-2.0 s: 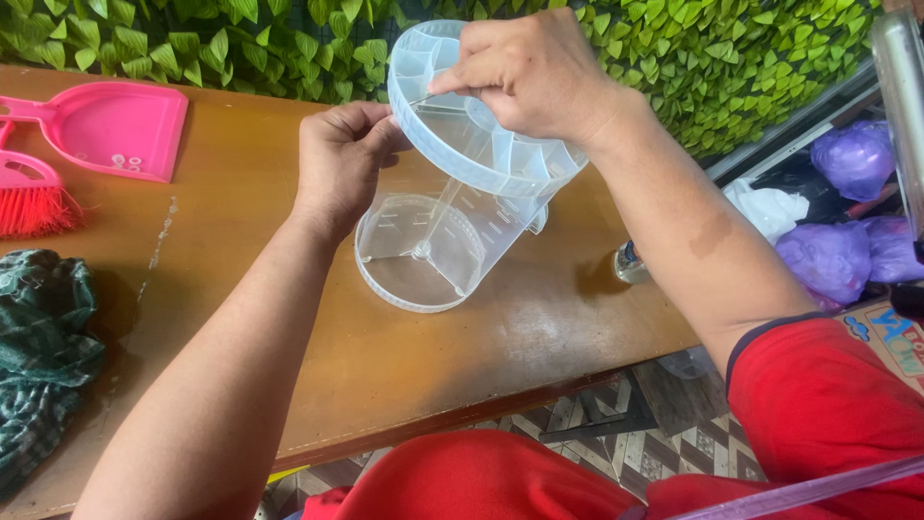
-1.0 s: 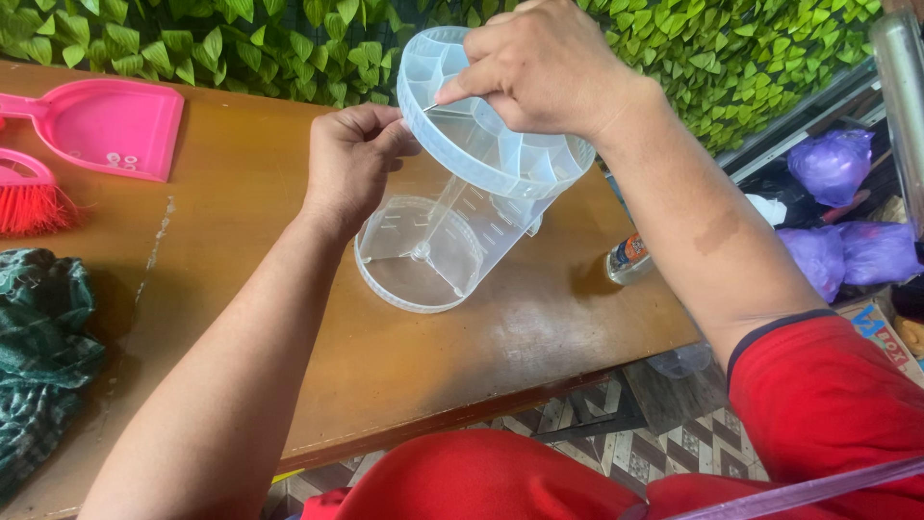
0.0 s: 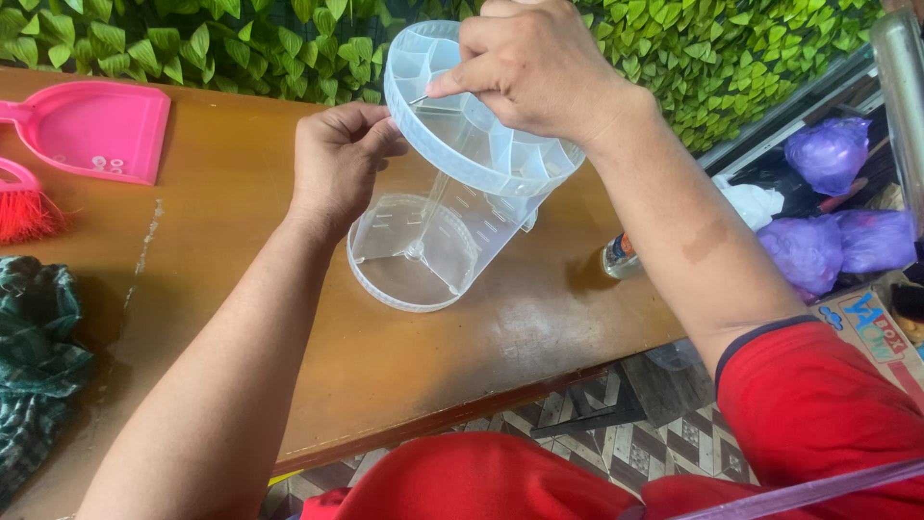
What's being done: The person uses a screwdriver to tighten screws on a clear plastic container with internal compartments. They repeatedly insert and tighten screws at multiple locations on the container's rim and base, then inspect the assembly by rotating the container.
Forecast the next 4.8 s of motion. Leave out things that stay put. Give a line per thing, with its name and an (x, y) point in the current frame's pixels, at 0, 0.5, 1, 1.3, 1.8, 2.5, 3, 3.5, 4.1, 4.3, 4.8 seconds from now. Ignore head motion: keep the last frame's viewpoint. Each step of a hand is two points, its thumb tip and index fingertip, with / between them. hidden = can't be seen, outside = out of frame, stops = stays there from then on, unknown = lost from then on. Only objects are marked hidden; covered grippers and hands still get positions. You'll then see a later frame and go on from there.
round clear compartment tray: (482, 113) (487, 117) (486, 119) (485, 119) (482, 116) (482, 119) (481, 125) (463, 112) stops
yellow-handled screwdriver: (433, 94) (427, 105) (423, 112) (425, 111) (428, 110) (432, 108) (434, 113) (476, 135) (251, 180) (245, 151) (224, 139)
left hand: (401, 120)/(405, 123) (398, 122)/(403, 127) (402, 129)/(404, 134) (401, 128)/(404, 131) (401, 129)/(404, 132) (399, 124)/(401, 128) (400, 124)/(404, 130) (363, 154)/(359, 138) (89, 223)/(93, 210) (45, 224)/(57, 212) (63, 222)/(79, 212)
right hand: (479, 81)/(448, 98) (469, 93)/(434, 103) (457, 101)/(421, 109) (447, 109)/(418, 113) (456, 101)/(409, 113) (446, 112)/(415, 104) (433, 104)/(427, 105) (444, 130)/(448, 121) (223, 192)/(227, 191) (216, 156)/(225, 160) (195, 140)/(190, 138)

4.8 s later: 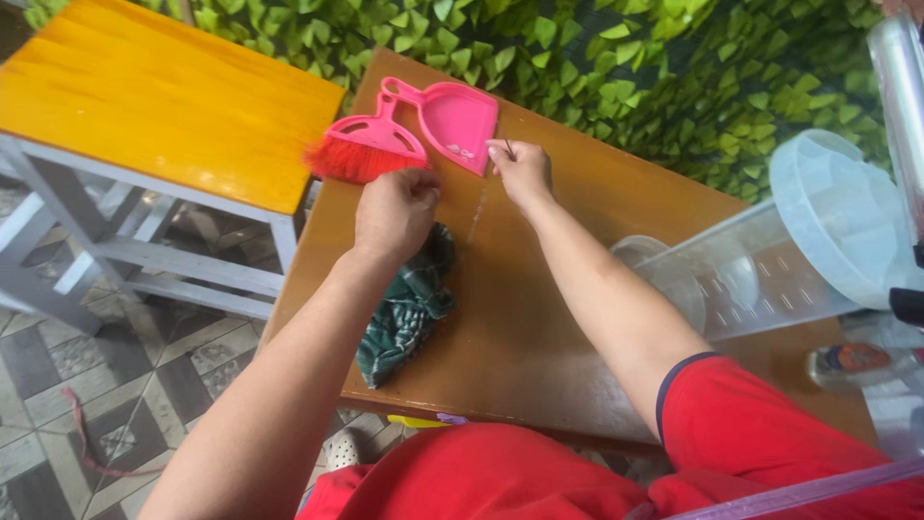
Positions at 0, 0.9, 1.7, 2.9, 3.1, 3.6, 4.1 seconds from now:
clear plastic organizer stand with divider panels: (725, 276) (711, 309) (718, 311) (701, 317) stops
round clear compartment tray: (847, 217) (843, 252) (821, 236) (808, 253) stops
yellow-handled screwdriver: (511, 155) (824, 364) (827, 342) (766, 212) (760, 214) (758, 221) (744, 216)
left hand: (431, 189)/(435, 184) (773, 390)/(770, 298) (685, 277)/(714, 258) (681, 220)/(688, 178) (686, 219)/(691, 178) (687, 221)/(692, 185) (690, 222)/(692, 189)
right hand: (492, 149)/(486, 146) (859, 316)/(859, 298) (824, 310)/(801, 304) (792, 215)/(773, 209) (786, 216)/(768, 211) (796, 220)/(760, 217) (781, 213)/(748, 214)

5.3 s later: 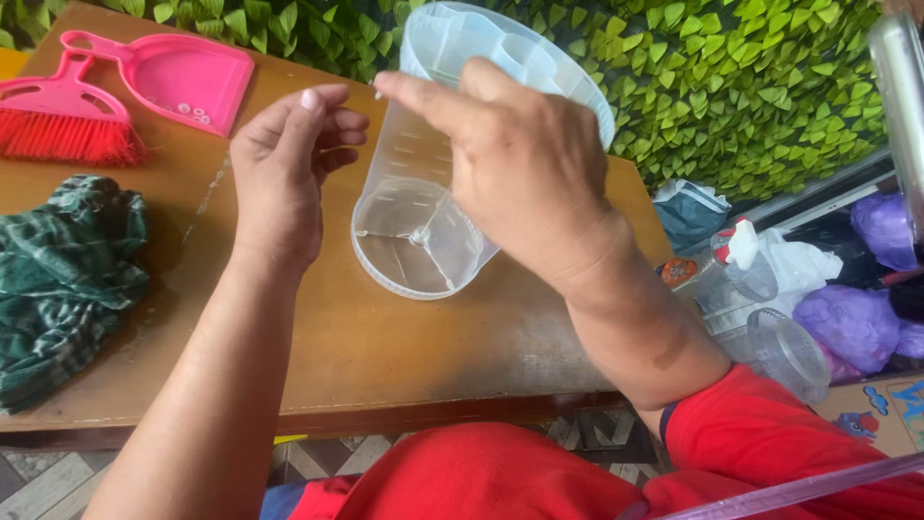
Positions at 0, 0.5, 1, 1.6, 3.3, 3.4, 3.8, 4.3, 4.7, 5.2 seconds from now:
clear plastic organizer stand with divider panels: (423, 202) (423, 202) (423, 202) (423, 202) (423, 202) (423, 202) (455, 191) (457, 191) (461, 197) (460, 201)
round clear compartment tray: (508, 72) (508, 72) (508, 72) (508, 72) (581, 87) (609, 92) (548, 139) (502, 146) stops
yellow-handled screwdriver: hidden hidden (269, 196) (231, 244) (161, 248) stops
left hand: (313, 100)/(339, 95) (234, 162)/(240, 155) (213, 121)/(232, 112) (217, 148)/(217, 149) unknown
right hand: (468, 122)/(391, 82) (266, 172)/(222, 144) (314, 224)/(301, 201) (252, 241)/(253, 212) (657, 104)/(635, 95) (662, 116)/(644, 111) (583, 165)/(591, 157) (527, 163)/(517, 156) (524, 191)/(542, 166) (472, 299)/(469, 273)

